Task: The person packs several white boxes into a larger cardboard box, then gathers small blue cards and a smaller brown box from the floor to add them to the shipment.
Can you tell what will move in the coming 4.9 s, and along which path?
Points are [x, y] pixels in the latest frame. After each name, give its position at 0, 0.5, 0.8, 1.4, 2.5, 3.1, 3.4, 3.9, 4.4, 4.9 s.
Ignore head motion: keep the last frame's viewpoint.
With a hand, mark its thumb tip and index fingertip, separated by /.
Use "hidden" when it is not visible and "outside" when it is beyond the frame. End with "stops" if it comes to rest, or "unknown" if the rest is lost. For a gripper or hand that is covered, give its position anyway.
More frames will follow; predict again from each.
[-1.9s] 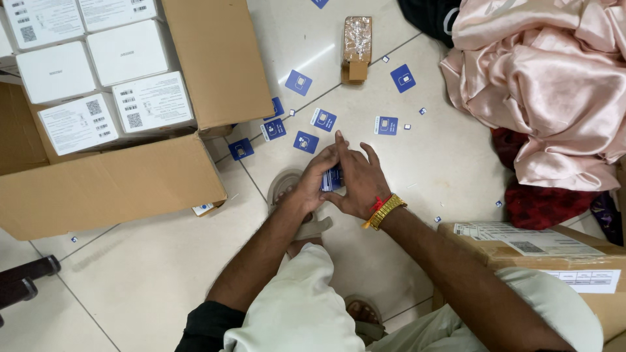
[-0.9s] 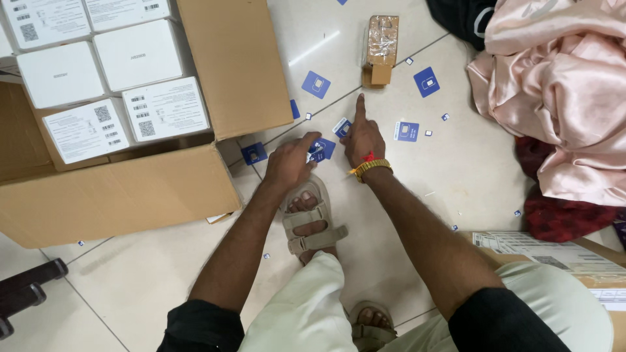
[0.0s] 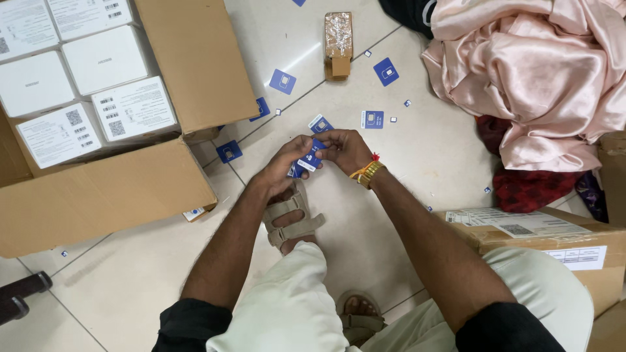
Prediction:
stack of blue cards: [298, 168] [309, 158] [321, 132] hidden [317, 139] [317, 170] [295, 173] [271, 173] [250, 173] [280, 184]
blue SIM card: [321, 125] [321, 125] [334, 123] [330, 117] hidden hidden hidden hidden hidden hidden
blue SIM card: [373, 119] [373, 119] [377, 116] [377, 123] [346, 146] [315, 161] hidden hidden hidden hidden
left hand: [312, 143]/[316, 147] [322, 147]/[325, 128] [333, 137]/[327, 121] [329, 138]/[315, 116] [333, 130]/[337, 107] [319, 149]/[325, 134] [295, 144]/[292, 148] [241, 159]/[213, 149] [261, 166]/[256, 160] [273, 169]/[271, 161]
right hand: [319, 156]/[313, 138] [330, 150]/[345, 106] [372, 134]/[388, 90] [374, 137]/[386, 93] [342, 151]/[357, 109] [316, 169]/[366, 107] [315, 159]/[353, 115] [263, 161]/[281, 126] [229, 169]/[207, 137] [288, 140]/[261, 136]

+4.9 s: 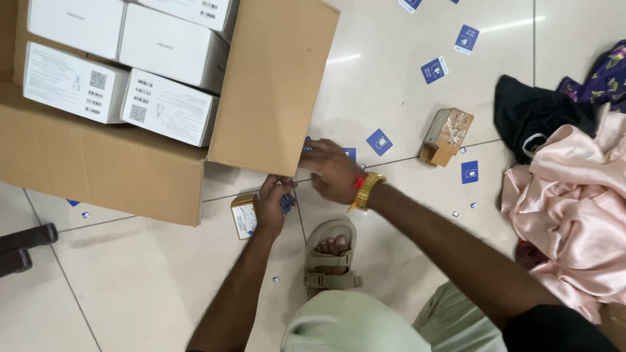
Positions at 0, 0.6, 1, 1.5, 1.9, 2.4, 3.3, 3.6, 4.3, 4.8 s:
stack of blue cards: [286, 202] [341, 172] [349, 168] [333, 153] [322, 143] [333, 161] [389, 148] [406, 144] [397, 143] [399, 114]
blue SIM card: [349, 154] [349, 154] [349, 154] [349, 154] [363, 141] [371, 133] hidden hidden hidden hidden
blue SIM card: [379, 142] [379, 142] [379, 142] [379, 142] [379, 142] [379, 142] [419, 134] hidden hidden hidden
blue SIM card: [469, 172] [469, 172] [469, 172] [469, 172] [469, 172] [469, 172] [506, 163] [504, 167] [506, 160] [449, 103]
blue SIM card: [307, 146] [343, 146] hidden hidden hidden hidden hidden hidden hidden hidden
left hand: [287, 186]/[289, 178] [351, 155]/[345, 123] [351, 140]/[358, 127] [327, 146]/[308, 140] [331, 147]/[321, 140] [339, 144]/[337, 139] [406, 148]/[415, 128] [402, 146]/[410, 131] [413, 127]/[414, 122] [424, 99]/[421, 95]
right hand: [317, 174]/[295, 158] [355, 146]/[360, 130] [359, 145]/[367, 113] [366, 155]/[380, 110] [367, 151]/[376, 100] [371, 138]/[398, 116] [480, 170]/[513, 167] [480, 178]/[533, 170] [485, 163]/[518, 154] [428, 111]/[433, 112]

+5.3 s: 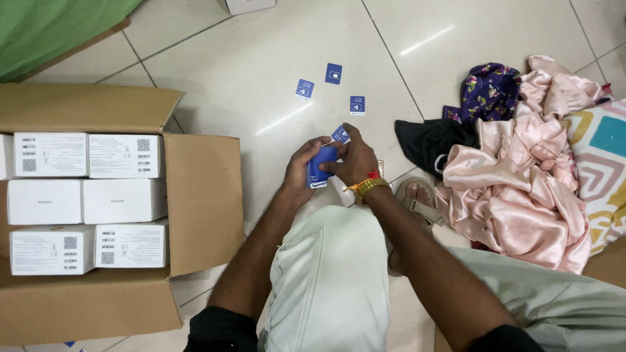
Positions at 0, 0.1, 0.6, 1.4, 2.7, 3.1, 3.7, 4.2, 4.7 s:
stack of blue cards: [319, 170] [328, 168] [350, 152] [345, 148] hidden [342, 111] [346, 101] [351, 93] [346, 105]
blue SIM card: [341, 134] [341, 134] [341, 134] [341, 134] [360, 119] hidden hidden hidden hidden
blue SIM card: [357, 106] [357, 106] [357, 106] [357, 106] [377, 85] [376, 98] [380, 89] [356, 97] hidden
blue SIM card: [304, 89] [304, 89] [304, 89] [304, 89] [304, 89] [304, 89] [321, 87] [339, 97] hidden
left hand: [318, 143]/[331, 140] [325, 142]/[335, 136] [353, 140]/[348, 120] [341, 118]/[350, 112] [366, 115]/[360, 104] [355, 112]/[350, 100] [332, 85]/[317, 76] [352, 87]/[352, 74] [357, 93]/[353, 86]
right hand: [323, 172]/[349, 129] [324, 170]/[358, 117] [343, 174]/[348, 100] [343, 171]/[358, 96] [383, 96]/[397, 47] [385, 106]/[385, 53] [385, 89]/[382, 63] [365, 88]/[354, 65] [350, 96]/[353, 47]

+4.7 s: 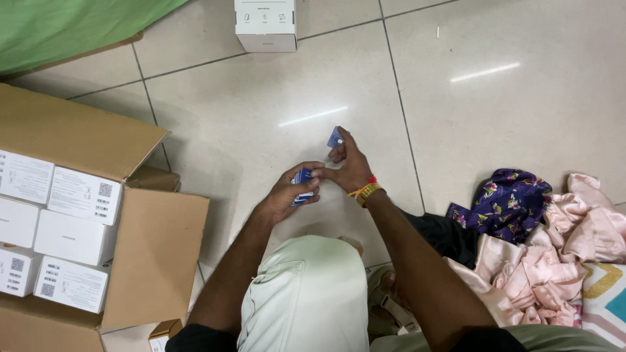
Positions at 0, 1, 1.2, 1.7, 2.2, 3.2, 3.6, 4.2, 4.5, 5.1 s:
stack of blue cards: [303, 187] [290, 172] [288, 169] [287, 171] [286, 131] [382, 11] outside outside outside [480, 59]
small brown taped box: [352, 244] [311, 178] [302, 160] [265, 148] stops
blue SIM card: [335, 138] [344, 150] [336, 141] [291, 159] hidden hidden hidden hidden hidden hidden
blue SIM card: hidden hidden hidden hidden outside outside outside outside outside [445, 32]
left hand: [318, 181]/[321, 169] [304, 189]/[310, 149] [299, 177]/[288, 138] [278, 141]/[296, 132] [294, 117]/[290, 99] [391, 16]/outside outside outside outside [444, 28]/[445, 28]
right hand: [318, 175]/[343, 127] [341, 154]/[370, 113] [330, 149]/[348, 111] [289, 168]/[295, 87] [292, 159]/[264, 83] [364, 33]/outside outside outside outside [450, 55]/[483, 48]

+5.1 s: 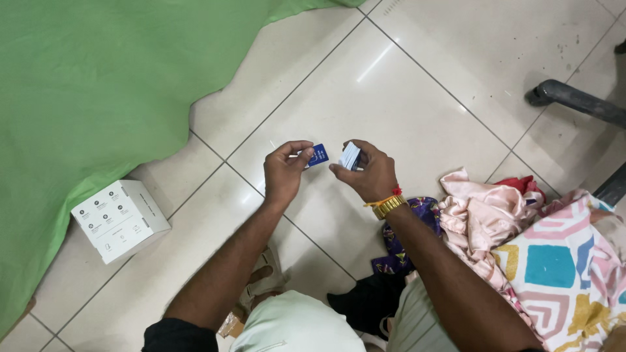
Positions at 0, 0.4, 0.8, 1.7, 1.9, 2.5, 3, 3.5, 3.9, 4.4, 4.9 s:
stack of blue cards: [351, 156] [380, 167] [381, 174] [372, 191] [362, 209] outside outside outside outside outside outside
small brown taped box: [233, 323] [233, 323] [233, 323] [233, 323] [233, 323] [233, 323] [233, 323] [233, 323] [233, 323] [233, 323] [249, 315]
left hand: [311, 150]/[311, 146] [356, 155]/[363, 149] [377, 162]/[373, 158] [380, 184]/[370, 155] [369, 205]/[350, 175] outside outside outside outside outside outside
right hand: [331, 169]/[346, 145] [362, 179]/[377, 150] [366, 191]/[375, 156] [361, 217]/[361, 173] [352, 233]/[349, 197] outside outside outside outside [245, 304]/[209, 319] [251, 324]/[215, 330]

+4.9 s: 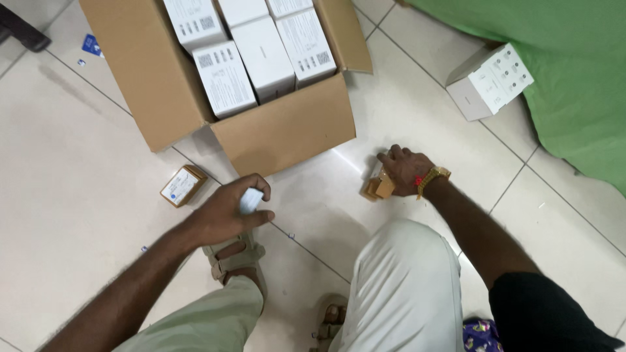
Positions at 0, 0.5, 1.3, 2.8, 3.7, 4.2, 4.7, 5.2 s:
stack of blue cards: [250, 201] [324, 87] [313, 103] [309, 107] [328, 122] [331, 101] [330, 120] [319, 133]
small brown taped box: [379, 181] [350, 109] [328, 122] [321, 111] [305, 113] [304, 97] [317, 122] [312, 128]
left hand: [273, 217]/[267, 202] [355, 123]/[331, 70] [319, 142]/[317, 63] [325, 125]/[307, 97] [352, 146]/[336, 114] [344, 124]/[346, 83] [355, 126]/[351, 77] [341, 110]/[354, 84]
right hand: [390, 188]/[381, 154] [335, 134]/[347, 103] [328, 127]/[326, 105] [330, 110]/[321, 103] [353, 105]/[310, 97] [346, 113]/[329, 107] [339, 122]/[326, 116] [346, 117]/[326, 91]

